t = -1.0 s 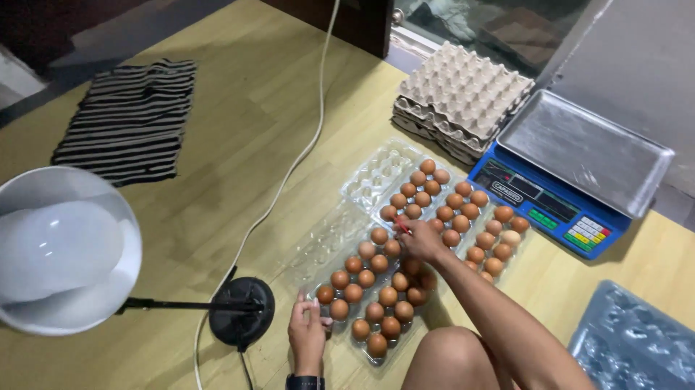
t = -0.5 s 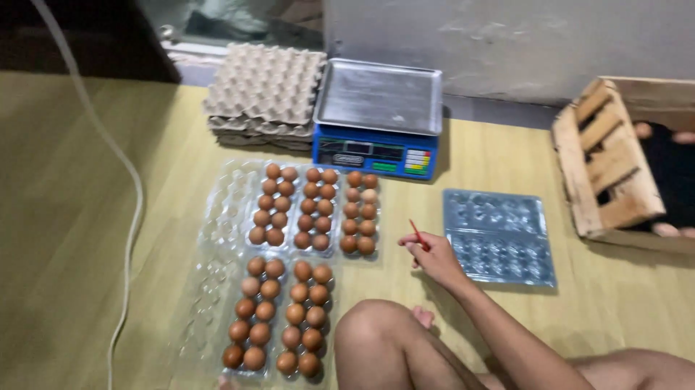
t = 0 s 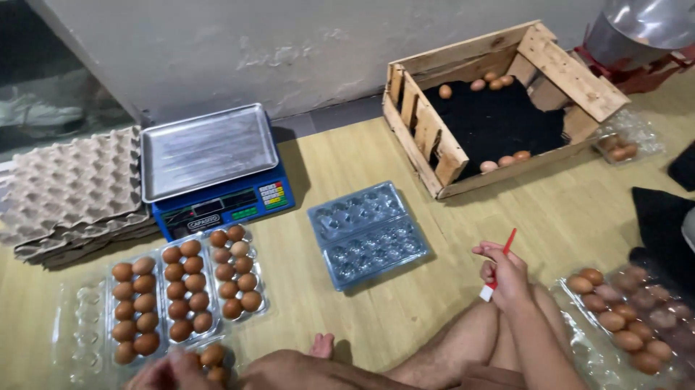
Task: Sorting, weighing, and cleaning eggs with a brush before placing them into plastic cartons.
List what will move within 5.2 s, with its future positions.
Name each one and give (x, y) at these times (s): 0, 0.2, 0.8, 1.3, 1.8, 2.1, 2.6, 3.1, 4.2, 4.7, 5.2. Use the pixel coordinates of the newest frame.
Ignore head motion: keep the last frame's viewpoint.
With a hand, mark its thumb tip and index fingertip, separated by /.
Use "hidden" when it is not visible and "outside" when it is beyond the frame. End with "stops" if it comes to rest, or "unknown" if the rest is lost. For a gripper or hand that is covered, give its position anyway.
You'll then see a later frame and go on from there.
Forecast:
small red brush: (500, 263) (480, 264) (428, 246) (439, 247) (436, 242) (432, 243) (433, 242) (434, 238) stops
stack of empty bluish plastic egg cartons: (367, 234) (367, 234) (362, 235) (380, 240) (379, 239) (376, 240) (377, 238) (377, 234) (377, 229) stops
left hand: (176, 346)/(170, 359) (332, 269)/(326, 269) (329, 275)/(317, 279) (345, 280)/(332, 281) (344, 275)/(333, 280) (341, 277)/(331, 284) (343, 274)/(334, 285) (345, 271)/(335, 280) stops
right hand: (487, 251)/(483, 245) (471, 244)/(472, 246) (419, 253)/(426, 259) (429, 257)/(433, 258) (421, 257)/(438, 243) (418, 259)/(437, 244) (419, 258)/(439, 243) (420, 252)/(438, 238) stops

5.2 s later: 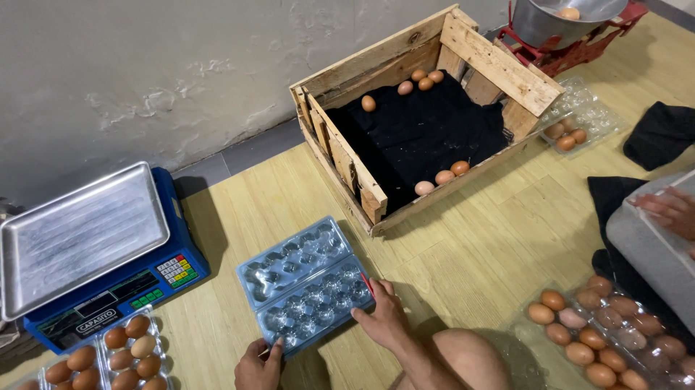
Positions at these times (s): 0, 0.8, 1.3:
small red brush: (367, 284) (363, 312) (334, 318)
left hand: (280, 338)/(269, 344) (330, 330)/(317, 313) (340, 336)/(350, 345)
right hand: (353, 310)/(374, 279) (359, 305)/(349, 299) (363, 309)/(361, 292)

